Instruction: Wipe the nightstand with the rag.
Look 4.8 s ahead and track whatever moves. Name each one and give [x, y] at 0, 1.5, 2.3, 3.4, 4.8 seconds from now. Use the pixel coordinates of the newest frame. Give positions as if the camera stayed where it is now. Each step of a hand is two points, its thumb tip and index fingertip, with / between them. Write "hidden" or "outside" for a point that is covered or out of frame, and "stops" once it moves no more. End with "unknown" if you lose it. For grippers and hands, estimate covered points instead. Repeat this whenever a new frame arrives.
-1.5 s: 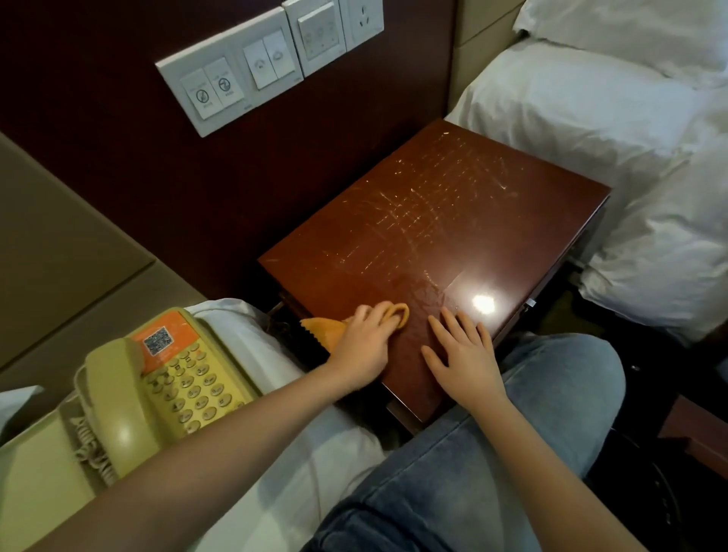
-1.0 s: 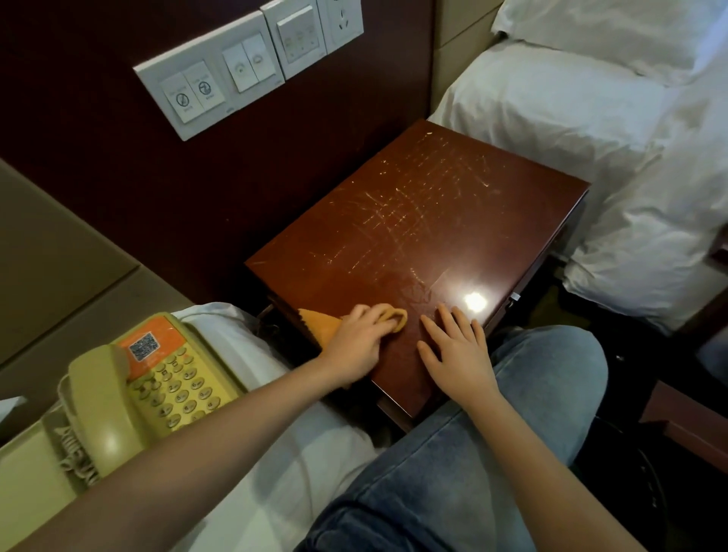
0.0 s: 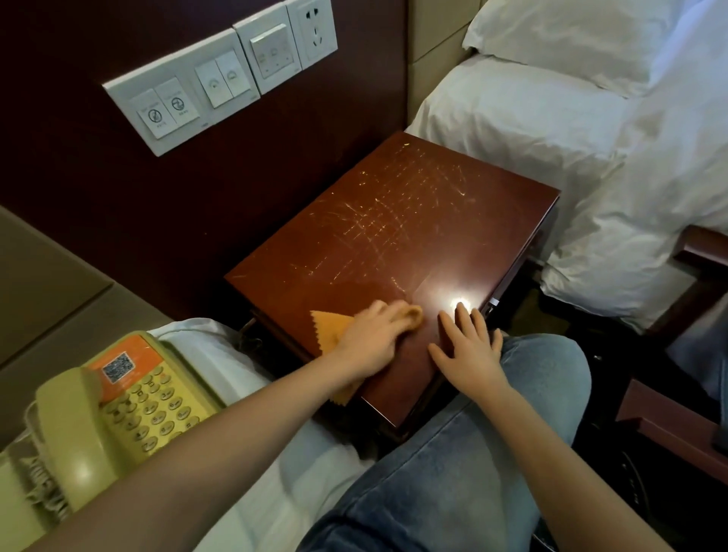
orange rag: [339, 333] [340, 323] [366, 322] [360, 318] [401, 314]
left hand: [391, 326]/[416, 307] [382, 290]/[390, 272] [440, 313]/[436, 288] [427, 323]/[436, 301] [469, 317]/[471, 295]
right hand: [429, 338]/[440, 304] [423, 363]/[468, 300] [424, 362]/[473, 299] [433, 363]/[478, 301] [502, 324]/[499, 287]

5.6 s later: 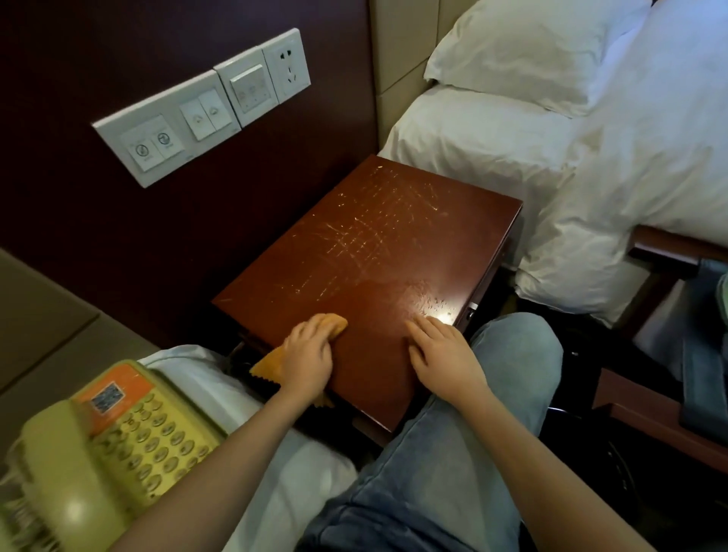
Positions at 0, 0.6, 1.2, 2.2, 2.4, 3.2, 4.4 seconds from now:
orange rag: [284, 360] [228, 340] [240, 312] [219, 309] [259, 360] [211, 310] [248, 315]
left hand: [324, 335]/[335, 317] [243, 324]/[258, 296] [230, 327]/[257, 294] [226, 311]/[245, 278] [247, 336]/[281, 305] [230, 292]/[239, 264] [271, 304]/[297, 276]
right hand: [410, 341]/[405, 313] [375, 348]/[376, 332] [390, 348]/[394, 332] [389, 342]/[394, 332] [378, 336]/[384, 330] [372, 336]/[376, 326] [375, 334]/[378, 327]

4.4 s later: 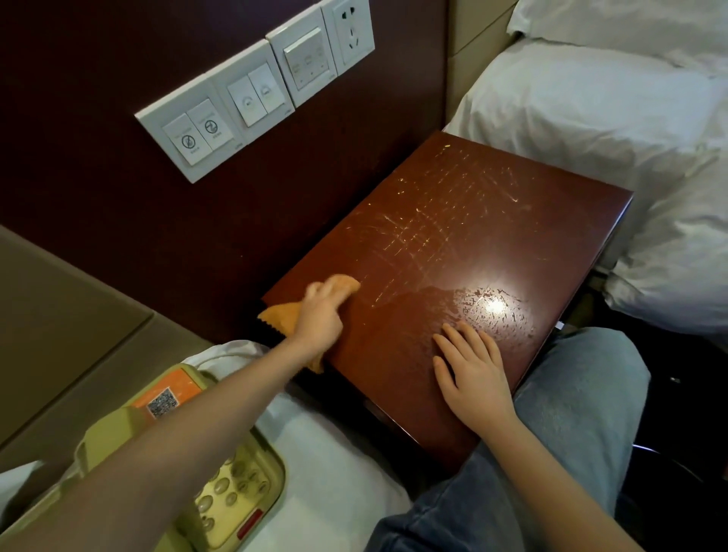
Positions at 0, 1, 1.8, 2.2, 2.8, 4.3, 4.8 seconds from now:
orange rag: [298, 318] [304, 331] [314, 333] [343, 349] [352, 361] [352, 353] [350, 354]
left hand: [323, 307]/[351, 276] [327, 306]/[342, 270] [352, 319]/[383, 290] [393, 333]/[421, 306] [418, 338]/[423, 311] [417, 301]/[406, 272] [406, 294]/[390, 270]
right hand: [439, 354]/[440, 342] [445, 357]/[446, 340] [451, 359]/[451, 340] [453, 359]/[453, 340] [477, 358]/[473, 339] [481, 353]/[481, 343] [484, 351]/[483, 337]

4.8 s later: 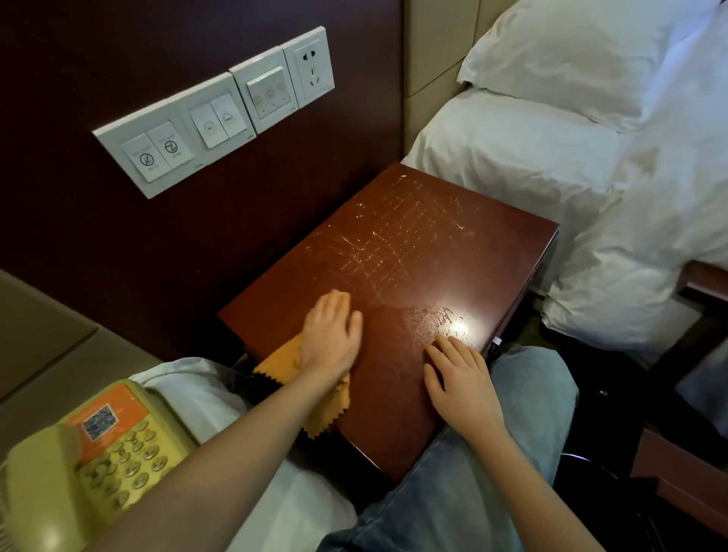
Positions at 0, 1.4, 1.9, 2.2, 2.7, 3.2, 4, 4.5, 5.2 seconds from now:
orange rag: [303, 369] [349, 370] [383, 367] [298, 360] [330, 368] [371, 342] [369, 340] [374, 341] [370, 356]
left hand: [359, 310]/[345, 288] [420, 341]/[424, 314] [460, 345]/[460, 318] [345, 302]/[331, 283] [398, 332]/[402, 304] [442, 332]/[460, 306] [435, 300]/[430, 275] [441, 304]/[437, 280] [450, 346]/[455, 314]
right hand: [427, 363]/[428, 352] [454, 375]/[473, 331] [449, 381]/[482, 326] [448, 383]/[481, 326] [448, 383]/[493, 328] [449, 384]/[498, 327] [457, 355]/[498, 319] [470, 342]/[499, 313] [477, 343]/[501, 312]

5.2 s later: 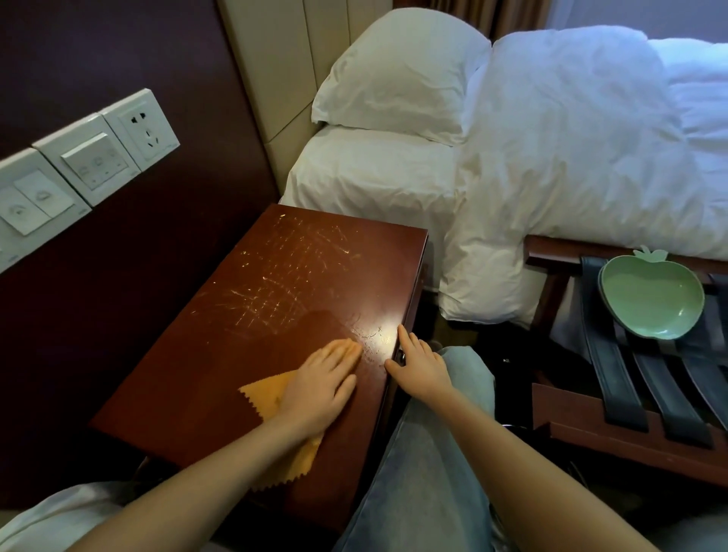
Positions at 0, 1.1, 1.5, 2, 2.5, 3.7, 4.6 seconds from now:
orange rag: [283, 407] [299, 366] [308, 369] [328, 364] [324, 379] [262, 421] [218, 401]
left hand: [359, 369]/[358, 336] [370, 347]/[373, 318] [375, 348]/[382, 320] [394, 335]/[403, 310] [384, 344]/[396, 317] [320, 360]/[331, 332] [227, 338]/[214, 316]
right hand: [386, 356]/[400, 320] [382, 360]/[400, 316] [388, 366]/[401, 316] [390, 365]/[398, 315] [389, 364]/[403, 320] [359, 373]/[366, 332] [347, 364]/[347, 332]

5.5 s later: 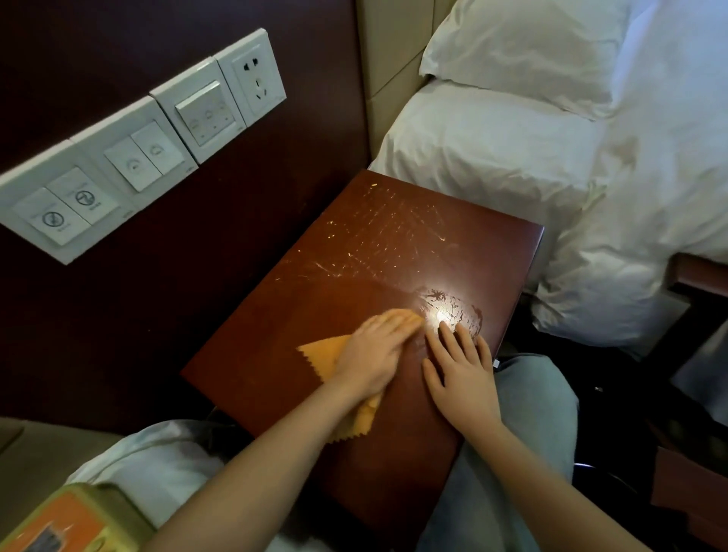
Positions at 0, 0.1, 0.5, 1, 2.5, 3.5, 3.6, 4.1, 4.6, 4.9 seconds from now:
orange rag: [341, 370] [286, 369] [346, 357] [304, 351] [278, 313] [311, 324] [327, 341] [343, 321] [340, 325] [295, 314]
left hand: [399, 333]/[419, 307] [328, 312]/[334, 284] [400, 320]/[414, 294] [344, 300]/[350, 273] [309, 258]/[310, 239] [354, 277]/[356, 253] [385, 319]/[401, 298] [396, 303]/[417, 284] [390, 287]/[401, 263] [337, 266]/[343, 245]
right hand: [427, 359]/[432, 338] [425, 356]/[432, 335] [430, 349]/[438, 321] [432, 349]/[438, 318] [431, 348]/[438, 319] [433, 349]/[438, 328] stops

